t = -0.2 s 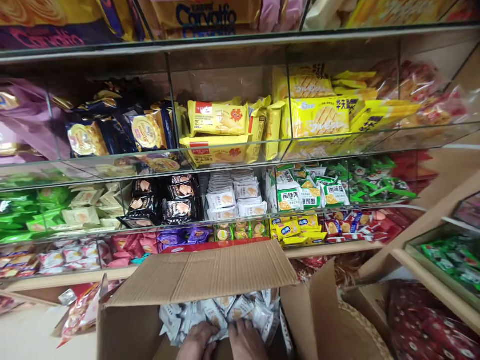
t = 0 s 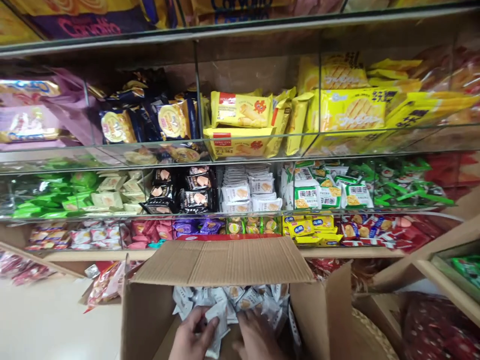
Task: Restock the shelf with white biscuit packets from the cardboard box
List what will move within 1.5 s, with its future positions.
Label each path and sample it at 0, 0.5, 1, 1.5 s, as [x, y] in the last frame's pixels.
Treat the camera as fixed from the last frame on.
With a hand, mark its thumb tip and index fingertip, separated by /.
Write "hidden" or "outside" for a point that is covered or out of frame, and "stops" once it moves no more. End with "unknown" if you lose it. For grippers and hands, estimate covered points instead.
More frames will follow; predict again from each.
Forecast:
white biscuit packet: [217, 326] [227, 331] [224, 332] [226, 340]
left hand: [219, 317]/[218, 316] [218, 304]/[229, 310] [214, 327]/[210, 288] [212, 320]/[216, 291]
right hand: [237, 343]/[234, 322] [238, 335]/[240, 349] [246, 349]/[239, 318] [245, 337]/[247, 322]

